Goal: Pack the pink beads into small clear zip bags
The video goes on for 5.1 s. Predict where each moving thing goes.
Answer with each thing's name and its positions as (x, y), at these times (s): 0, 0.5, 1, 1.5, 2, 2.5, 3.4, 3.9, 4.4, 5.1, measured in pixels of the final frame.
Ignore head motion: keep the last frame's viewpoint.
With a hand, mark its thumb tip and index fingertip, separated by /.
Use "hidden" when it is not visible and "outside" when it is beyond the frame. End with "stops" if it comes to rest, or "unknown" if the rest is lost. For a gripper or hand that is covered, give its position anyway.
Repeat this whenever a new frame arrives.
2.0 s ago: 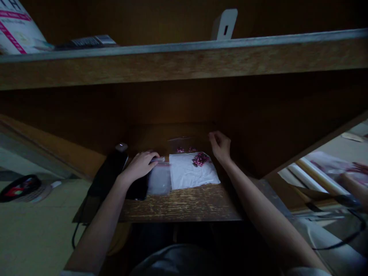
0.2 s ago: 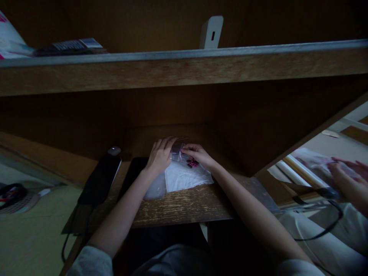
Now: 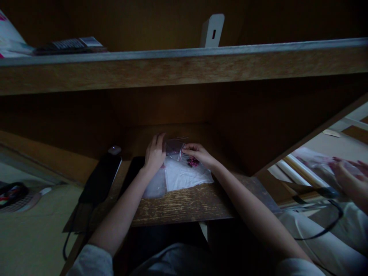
small clear zip bag: (174, 150) (173, 156) (177, 159) (177, 158) (179, 159) stops
left hand: (164, 143)/(167, 134) (173, 142)/(170, 137) (185, 172)/(183, 150) (186, 169)/(183, 147) (186, 166)/(183, 148) (186, 167)/(182, 150) (185, 168)/(180, 155) stops
right hand: (182, 150)/(182, 153) (181, 154)/(184, 158) (182, 155)/(186, 159) (183, 154)/(186, 158) (189, 149)/(190, 151) (199, 152)/(195, 153) (188, 152)/(187, 153) (198, 153)/(195, 154) (195, 154)/(194, 155) (195, 151)/(193, 152)

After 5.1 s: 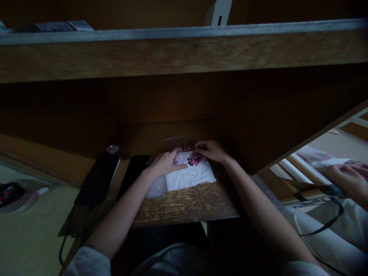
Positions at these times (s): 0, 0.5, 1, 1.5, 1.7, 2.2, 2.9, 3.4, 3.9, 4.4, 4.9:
right hand: (196, 149)/(194, 150) (195, 153)/(193, 154) (186, 153)/(183, 154) (194, 159)/(191, 159) (194, 160)/(191, 161) (189, 157)/(188, 158) (195, 166)/(187, 165) (195, 154)/(192, 153) (205, 162)/(206, 161) (204, 162)/(205, 161) (187, 156)/(184, 156)

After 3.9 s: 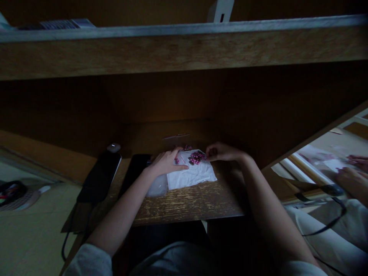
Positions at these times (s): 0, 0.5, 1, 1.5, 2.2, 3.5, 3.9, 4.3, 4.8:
left hand: (187, 168)/(183, 150) (187, 169)/(183, 150) (188, 168)/(183, 151) (187, 168)/(183, 150) (187, 168)/(183, 150) (175, 144)/(174, 147) (175, 146)/(174, 148) stops
right hand: (206, 161)/(207, 160) (205, 161)/(206, 160) (188, 155)/(185, 155) (202, 152)/(201, 153) (201, 149)/(198, 150) (188, 151)/(186, 145) (190, 150)/(188, 141) (190, 149)/(188, 138) (186, 150)/(186, 138)

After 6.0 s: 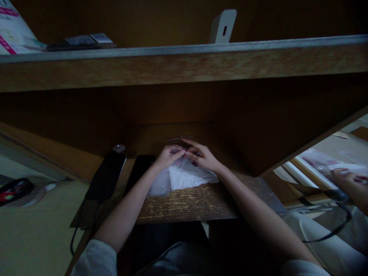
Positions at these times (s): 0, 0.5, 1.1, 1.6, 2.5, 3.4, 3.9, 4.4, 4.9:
small clear zip bag: (183, 159) (183, 156) (188, 139) (186, 142) (182, 140) stops
small clear zip bag: hidden hidden hidden hidden (159, 180) (159, 180) (168, 158) (182, 162) (181, 160)
left hand: (184, 151)/(185, 153) (181, 145)/(181, 151) (179, 146)/(179, 141) (182, 157)/(182, 152) (171, 161)/(172, 158) (165, 165)/(166, 158) (169, 155)/(173, 148) (185, 159)/(193, 147) (189, 175)/(189, 146)
right hand: (186, 154)/(181, 140) (188, 150)/(186, 136) (196, 144)/(194, 136) (195, 144)/(192, 138) (206, 160)/(205, 159) (209, 143)/(209, 142) (196, 144)/(201, 150) (184, 157)/(183, 160) (186, 158)/(186, 162)

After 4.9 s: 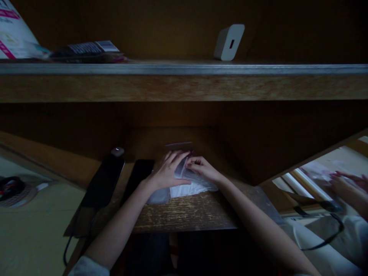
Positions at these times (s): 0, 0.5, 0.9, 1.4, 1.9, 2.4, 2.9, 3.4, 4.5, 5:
left hand: (189, 183)/(190, 154) (190, 188)/(189, 160) (189, 179)/(184, 157) (189, 175)/(181, 157) (190, 176)/(182, 158) stops
right hand: (186, 166)/(186, 169) (187, 167)/(187, 170) (190, 158)/(188, 155) (197, 148)/(189, 146) (194, 150)/(187, 147) (186, 166)/(185, 164) (189, 167)/(184, 169) (189, 165)/(184, 168) (206, 165)/(205, 167) (206, 167)/(208, 168)

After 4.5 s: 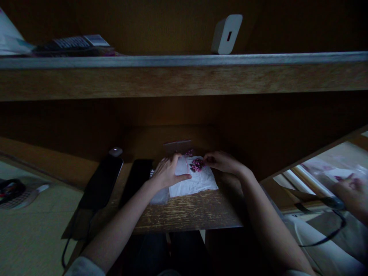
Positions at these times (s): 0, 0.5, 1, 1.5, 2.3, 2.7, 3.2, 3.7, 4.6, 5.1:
left hand: (190, 176)/(181, 157) (190, 175)/(183, 157) (191, 177)/(182, 159) (191, 176)/(182, 158) (191, 177)/(183, 161) (191, 176)/(183, 160) (189, 173)/(182, 157) (191, 178)/(185, 161) stops
right hand: (205, 163)/(204, 165) (206, 165)/(207, 167) (190, 165)/(188, 165) (207, 162)/(205, 165) (198, 159)/(197, 160) (188, 168)/(187, 168) (203, 162)/(201, 164) (205, 167)/(205, 169) (206, 163)/(204, 163) (205, 165)/(204, 167)

